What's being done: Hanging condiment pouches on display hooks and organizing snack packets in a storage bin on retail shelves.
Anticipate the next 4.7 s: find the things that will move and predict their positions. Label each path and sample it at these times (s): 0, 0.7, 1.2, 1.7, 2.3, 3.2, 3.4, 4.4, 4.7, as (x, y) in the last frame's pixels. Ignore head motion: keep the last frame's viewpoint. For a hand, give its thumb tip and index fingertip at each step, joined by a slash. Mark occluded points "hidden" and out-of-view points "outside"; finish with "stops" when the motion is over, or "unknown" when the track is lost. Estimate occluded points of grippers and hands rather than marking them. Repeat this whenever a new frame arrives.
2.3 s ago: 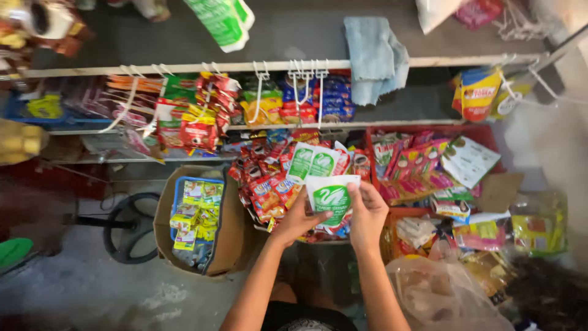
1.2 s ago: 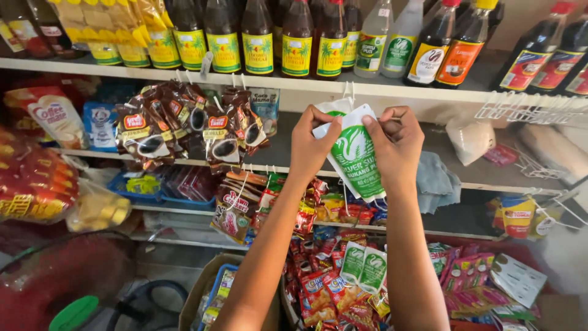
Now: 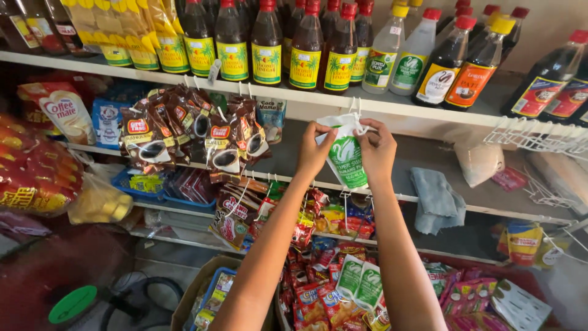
green and white vinegar pouch: (347, 154) (350, 153) (345, 139) stops
green and white vinegar pouch: (369, 286) (369, 286) (369, 286) (369, 286) (378, 277) (389, 281) (387, 285) outside outside
left hand: (337, 131)/(328, 132) (341, 160)/(327, 142) (409, 264)/(409, 248) (385, 326)/(383, 313) (375, 299)/(365, 279) (387, 299)/(376, 281) (388, 310)/(375, 283) (417, 327)/(409, 309) outside
right hand: (357, 133)/(361, 123) (374, 149)/(382, 143) (419, 244)/(422, 237) (395, 323)/(394, 317) (381, 307)/(382, 300) (387, 304)/(389, 299) (390, 311)/(390, 302) outside/(419, 330) outside

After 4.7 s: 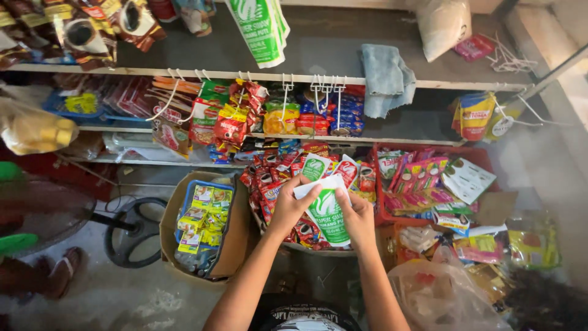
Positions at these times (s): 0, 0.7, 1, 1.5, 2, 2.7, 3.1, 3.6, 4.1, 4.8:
green and white vinegar pouch: (327, 211) (273, 168) (238, 75) (240, 35) (246, 35) (253, 43) (257, 37) (259, 31) (277, 54) (277, 54)
left hand: (320, 189)/(314, 192) (250, 152)/(242, 154) (197, 39)/(190, 50) outside outside outside/(207, 10) outside/(220, 6) outside (250, 56)/(232, 37) (341, 187)/(340, 178)
right hand: (339, 192)/(331, 197) (270, 150)/(279, 126) (229, 40)/(232, 14) outside outside outside outside outside (276, 56)/(288, 43) (343, 181)/(344, 172)

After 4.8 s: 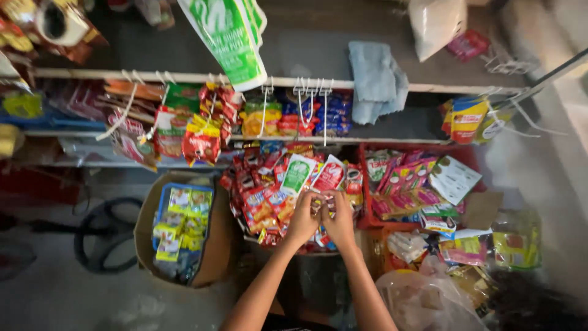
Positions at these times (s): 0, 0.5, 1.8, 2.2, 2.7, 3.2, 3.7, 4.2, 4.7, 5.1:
green and white vinegar pouch: (297, 175) (297, 175) (302, 209) (302, 230) (310, 238) (298, 230) (224, 119) (224, 74) (205, 86) (199, 81)
left hand: (323, 209)/(321, 199) (304, 210)/(300, 195) (302, 228)/(292, 213) (294, 261)/(283, 239) (302, 288)/(290, 253) (274, 259)/(261, 222) (104, 97)/(135, 86) (123, 22)/(138, 2) (65, 31)/outside outside
right hand: (324, 204)/(325, 195) (316, 222)/(318, 212) (308, 206)/(304, 202) (304, 236)/(298, 232) (324, 244)/(313, 239) (303, 240)/(298, 229) (185, 85)/(210, 110) (184, 12)/(184, 25) (174, 21)/(178, 36) (158, 12)/(160, 24)

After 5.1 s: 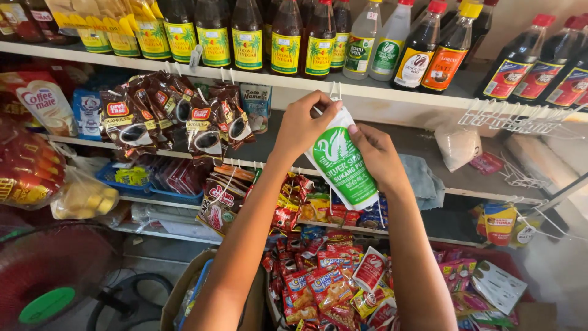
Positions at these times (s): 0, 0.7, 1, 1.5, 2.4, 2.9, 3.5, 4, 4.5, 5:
green and white vinegar pouch: (342, 160) (331, 153) (325, 146) (318, 138) (341, 138) stops
red and white soy sauce pouch: (388, 297) (388, 297) (388, 297) (388, 297) (388, 297) (388, 297) (388, 297) (384, 300) (412, 292) (464, 277)
left hand: (340, 106)/(332, 108) (335, 110)/(327, 112) (328, 109)/(320, 104) (325, 159)/(306, 142) (372, 244)/(368, 225) (372, 312)/(368, 300) outside/(367, 317) (362, 323)/(359, 317) (388, 312)/(385, 307) (439, 285)/(429, 253)
right hand: (352, 129)/(341, 133) (341, 129)/(334, 140) (338, 124)/(330, 134) (332, 143)/(336, 137) (380, 234)/(378, 223) (396, 311)/(391, 302) outside/(370, 327) outside/(380, 326) (416, 300)/(407, 296) (465, 263)/(449, 259)

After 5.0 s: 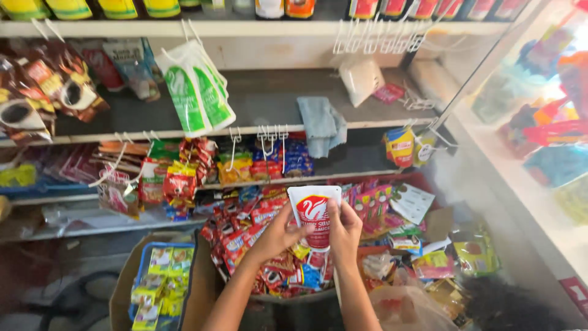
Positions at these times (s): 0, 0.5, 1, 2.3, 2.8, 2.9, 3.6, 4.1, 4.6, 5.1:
red and white soy sauce pouch: (315, 217) (300, 176) (333, 95) (256, 136) (253, 147) (254, 147) (283, 91) (285, 83) (289, 83) (291, 85)
white wire display hook: (342, 39) (342, 39) (361, 40) (274, 42) (277, 48) stops
left hand: (311, 227)/(309, 200) (306, 155)/(318, 150) (334, 73)/(348, 74) (258, 116)/(264, 114) (251, 129)/(257, 123) (253, 128)/(257, 123) (271, 57)/(275, 56) (266, 41)/(266, 57) (270, 40)/(272, 48) (272, 42)/(271, 54)
right hand: (333, 202)/(323, 201) (360, 110)/(355, 104) (370, 34)/(370, 24) (290, 16)/(284, 20) (288, 39)/(285, 50) (290, 43)/(286, 41) (295, 32)/(302, 58) (292, 23)/(295, 48) (297, 21)/(294, 43) (297, 27)/(297, 47)

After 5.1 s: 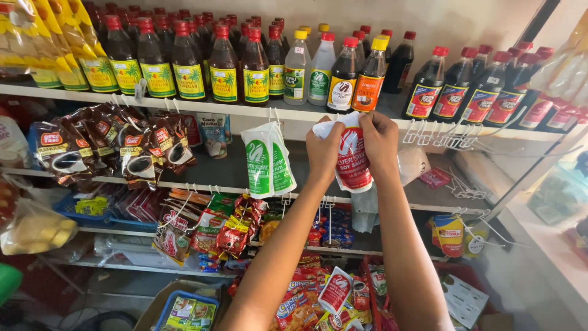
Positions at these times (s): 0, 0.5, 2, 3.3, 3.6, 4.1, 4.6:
red and white soy sauce pouch: (350, 154) (339, 169) (345, 161) stops
red and white soy sauce pouch: (335, 291) (335, 291) (335, 291) (339, 283) (333, 290) (335, 313) outside
left hand: (342, 123)/(340, 130) (331, 142)/(331, 149) (355, 258)/(359, 251) (334, 288)/(327, 285) (330, 294)/(325, 291) (326, 325)/(320, 319) outside
right hand: (362, 114)/(360, 128) (350, 138)/(348, 150) (379, 278)/(379, 274) (344, 301)/(345, 298) (340, 306)/(341, 304) (345, 323)/(342, 318) (364, 328)/(358, 322)

